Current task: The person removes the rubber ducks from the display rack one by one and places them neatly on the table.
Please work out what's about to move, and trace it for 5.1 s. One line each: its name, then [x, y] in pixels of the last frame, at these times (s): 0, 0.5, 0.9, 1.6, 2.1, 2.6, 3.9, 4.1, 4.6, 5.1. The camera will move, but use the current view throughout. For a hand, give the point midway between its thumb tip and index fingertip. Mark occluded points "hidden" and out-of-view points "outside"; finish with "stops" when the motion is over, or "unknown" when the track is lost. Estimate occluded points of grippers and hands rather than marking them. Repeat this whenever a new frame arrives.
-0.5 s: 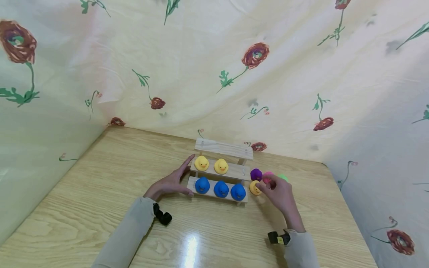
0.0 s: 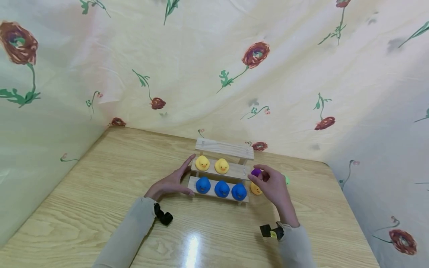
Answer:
yellow rubber duck: [222, 166] [222, 166] [222, 166] [221, 166] [221, 166] [224, 167] [240, 167] [243, 168] [252, 171] [261, 173]
right hand: [258, 172] [246, 167] [239, 164] [230, 165] [228, 166] [230, 167] [247, 168] [250, 169] [260, 171] [268, 173]

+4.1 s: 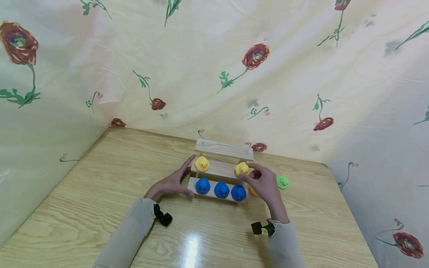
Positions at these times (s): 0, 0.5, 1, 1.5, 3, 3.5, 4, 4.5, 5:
yellow rubber duck: [242, 170] [252, 172] [260, 174] [266, 178] [271, 190] stops
right hand: [249, 170] [259, 173] [267, 174] [273, 178] [278, 191] [279, 192] [277, 186] [259, 170] [239, 159]

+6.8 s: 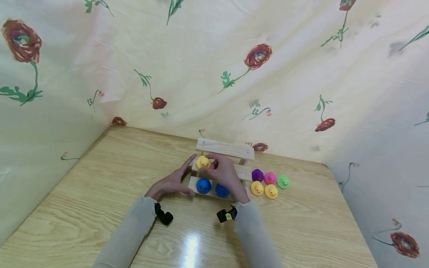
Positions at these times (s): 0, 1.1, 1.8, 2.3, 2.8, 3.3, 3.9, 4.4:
yellow rubber duck: [202, 162] [210, 163] [222, 167] [230, 170] [242, 172] [255, 175] [271, 179] [280, 184]
right hand: [210, 163] [216, 164] [228, 166] [237, 171] [249, 174] [263, 175] [278, 179] [288, 184]

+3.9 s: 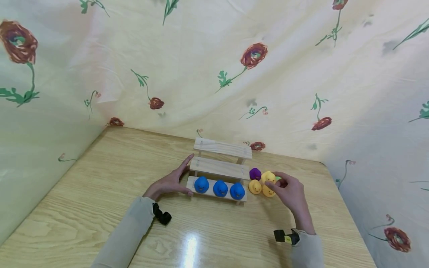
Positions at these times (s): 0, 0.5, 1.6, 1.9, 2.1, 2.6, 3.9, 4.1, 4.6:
yellow rubber duck: [268, 178] [277, 183] [283, 192] stops
right hand: [275, 178] [285, 183] [291, 193] [291, 194] [291, 194] [294, 189] [252, 191] [248, 192] [244, 194]

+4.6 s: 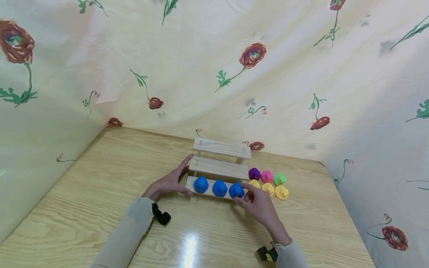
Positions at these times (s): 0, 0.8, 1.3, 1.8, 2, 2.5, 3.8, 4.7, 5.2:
blue rubber duck: [236, 191] [241, 192] [250, 193] [255, 197] [255, 198] [253, 201] [256, 202] stops
right hand: [244, 193] [248, 193] [257, 195] [263, 199] [263, 200] [262, 203] [261, 196] [237, 186] [229, 191]

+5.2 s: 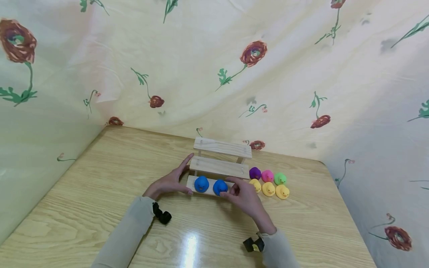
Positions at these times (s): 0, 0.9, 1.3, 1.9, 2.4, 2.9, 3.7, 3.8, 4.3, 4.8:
blue rubber duck: [220, 188] [220, 187] [225, 185] [234, 185] [246, 188] [257, 192] [270, 196] [271, 198] [270, 202] [269, 203]
right hand: [228, 187] [228, 189] [231, 187] [241, 188] [253, 190] [264, 192] [277, 197] [278, 199] [278, 203] [277, 204]

